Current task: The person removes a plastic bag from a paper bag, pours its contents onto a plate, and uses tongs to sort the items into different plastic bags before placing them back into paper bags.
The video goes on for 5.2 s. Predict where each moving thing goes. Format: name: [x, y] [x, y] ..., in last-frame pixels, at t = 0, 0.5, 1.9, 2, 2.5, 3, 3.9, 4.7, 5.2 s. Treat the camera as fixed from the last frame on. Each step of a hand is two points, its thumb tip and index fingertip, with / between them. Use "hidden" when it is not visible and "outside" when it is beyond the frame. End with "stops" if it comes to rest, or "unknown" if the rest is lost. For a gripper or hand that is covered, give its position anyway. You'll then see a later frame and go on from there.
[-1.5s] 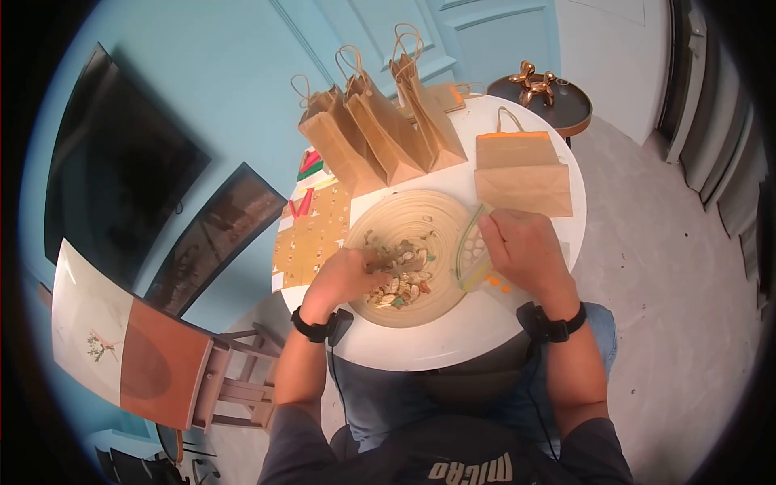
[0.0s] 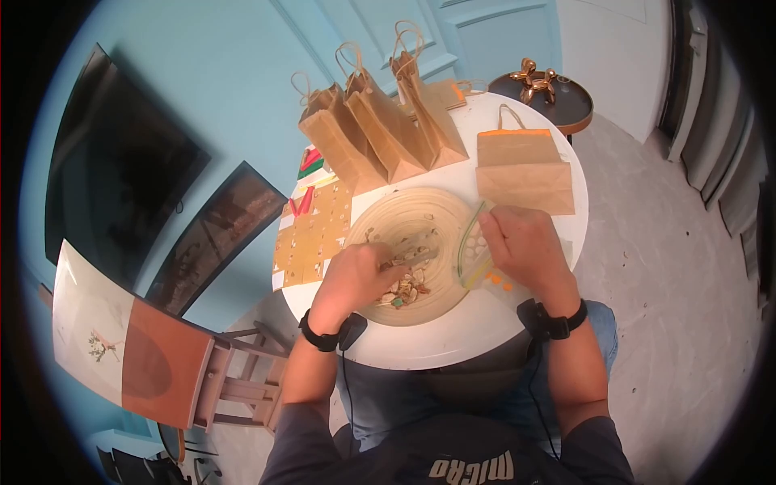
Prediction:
metal tongs: [403, 258] [393, 271] [366, 294] [363, 294] [366, 290] [415, 262] [366, 295] [416, 264] [358, 279]
left hand: [405, 272]/[386, 262] [393, 282]/[382, 278] [369, 308]/[353, 300] [369, 307]/[355, 300] [368, 299]/[359, 293] [418, 280]/[403, 264] [364, 310]/[350, 311] [411, 282]/[400, 268] [358, 292]/[344, 285]
right hand: [483, 218]/[497, 234] [482, 220]/[497, 237] [479, 220]/[495, 237] [479, 220]/[495, 236] [474, 224]/[490, 241] [472, 222]/[487, 238] [467, 225]/[484, 242] stops

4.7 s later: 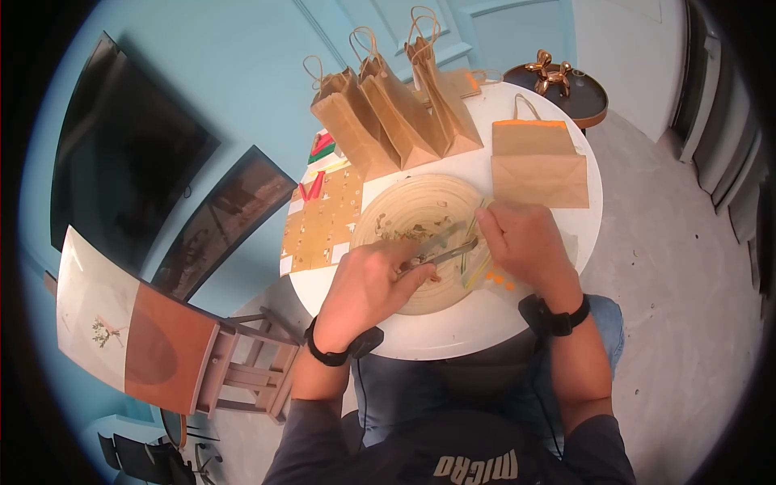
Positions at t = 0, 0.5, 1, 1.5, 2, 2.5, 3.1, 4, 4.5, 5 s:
metal tongs: [429, 251] [368, 266] [376, 263] [417, 254] [385, 253] [387, 251] [395, 229] [423, 237] [385, 277] [390, 277]
left hand: [424, 270]/[412, 255] [368, 279]/[354, 272] [368, 275]/[364, 272] [416, 271]/[403, 252] [396, 267]/[381, 260] [384, 262]/[378, 260] [397, 240]/[384, 240] [420, 255]/[408, 249] [389, 287]/[372, 283] [388, 294]/[380, 284]

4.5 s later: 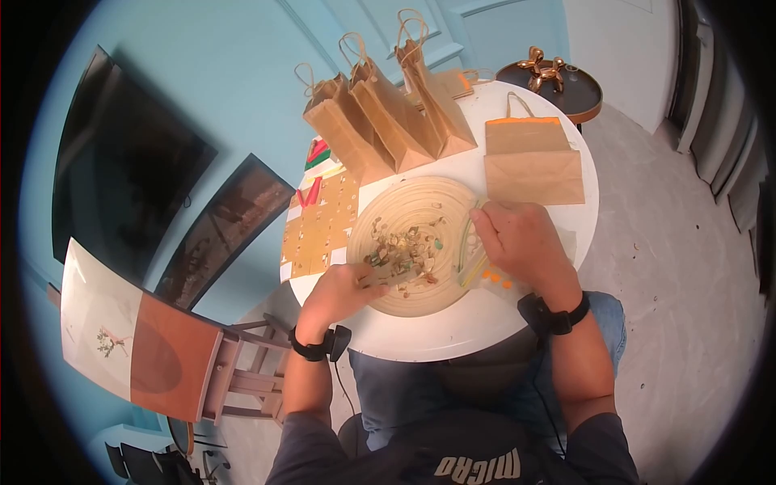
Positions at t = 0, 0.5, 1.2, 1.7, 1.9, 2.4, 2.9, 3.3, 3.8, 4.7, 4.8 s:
metal tongs: [382, 280] [386, 280] [375, 286] [374, 287] [378, 284] [425, 256] [397, 263] [394, 263] [423, 247] [365, 289] [366, 288]
left hand: [386, 290]/[369, 286] [385, 296]/[377, 287] [378, 298]/[366, 290] [380, 298]/[372, 293] [377, 296]/[371, 292] [423, 273]/[411, 259] [400, 282]/[386, 276] [393, 277]/[384, 271] [423, 262]/[409, 252] [367, 306]/[357, 292] [367, 306]/[357, 291]

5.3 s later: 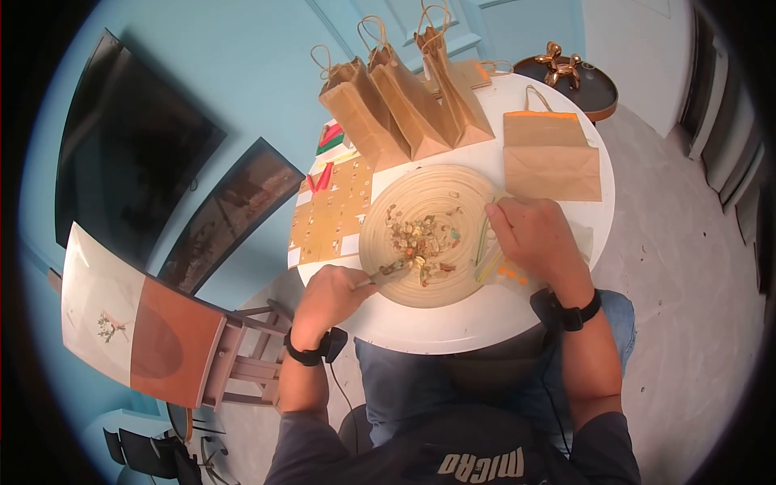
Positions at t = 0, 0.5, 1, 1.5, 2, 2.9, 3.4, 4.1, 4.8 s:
metal tongs: [380, 276] [425, 238] [374, 219] [382, 259] [385, 259] [383, 257] [397, 256] [395, 245] [383, 254]
left hand: [372, 291]/[367, 285] [420, 254]/[409, 247] [374, 227]/[359, 238] [384, 272]/[369, 269] [380, 273]/[375, 271] [378, 272]/[369, 270] [392, 271]/[383, 265] [391, 256]/[382, 255] [379, 265]/[373, 261]

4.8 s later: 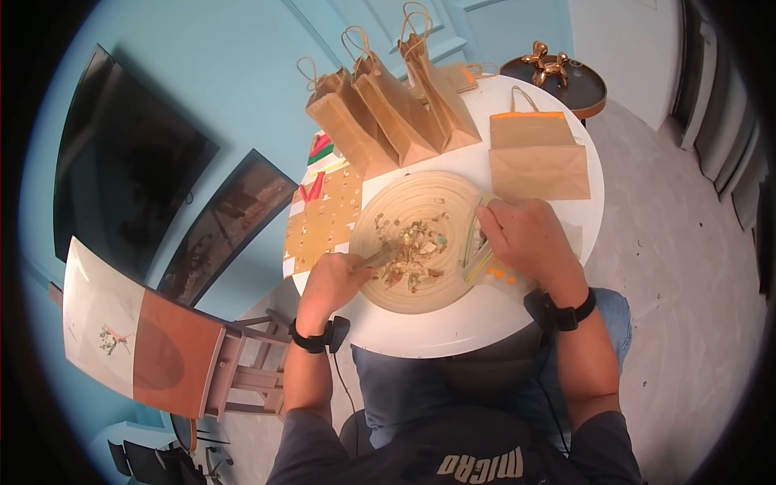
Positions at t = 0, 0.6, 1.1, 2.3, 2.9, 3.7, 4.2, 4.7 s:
metal tongs: [373, 261] [371, 260] [371, 258] [380, 248] [377, 253] [382, 248] [384, 235] [392, 245]
clear zip bag with green seal and orange print: [492, 252] [491, 253] [492, 252] [492, 253] [493, 253] [491, 252] [499, 237] [508, 239]
left hand: [369, 272]/[363, 268] [365, 275]/[358, 273] [365, 274]/[359, 270] [378, 261]/[369, 259] [371, 269]/[362, 264] [378, 264]/[369, 264] [388, 248]/[371, 246] [414, 262]/[384, 227]
right hand: [481, 213]/[496, 230] [481, 214]/[496, 231] [482, 214]/[497, 230] [482, 213]/[497, 230] [483, 213]/[497, 229] [480, 214]/[496, 230] [498, 202]/[515, 221] [528, 184]/[541, 210]

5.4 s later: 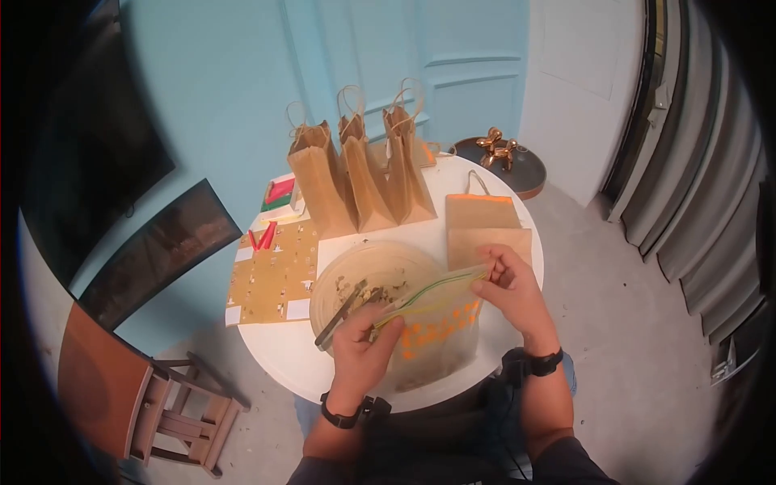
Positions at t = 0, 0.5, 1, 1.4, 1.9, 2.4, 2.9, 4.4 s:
clear zip bag with green seal and orange print: [436, 330] [407, 337] [430, 340] [411, 339] [417, 343] [414, 343] [416, 343] [621, 297]
left hand: [398, 321]/[398, 310] [362, 306]/[371, 311] [406, 321]/[390, 328] [388, 311]/[396, 309] [399, 317]/[399, 312] [396, 317]/[397, 309] [401, 317]/[402, 311] [505, 234]/[499, 218]
right hand: [474, 285]/[476, 266] [464, 307]/[462, 299] [429, 291]/[435, 292] [434, 319]/[442, 313] [431, 317]/[437, 312] [428, 316]/[434, 312] [432, 317]/[436, 312] [636, 284]/[624, 285]

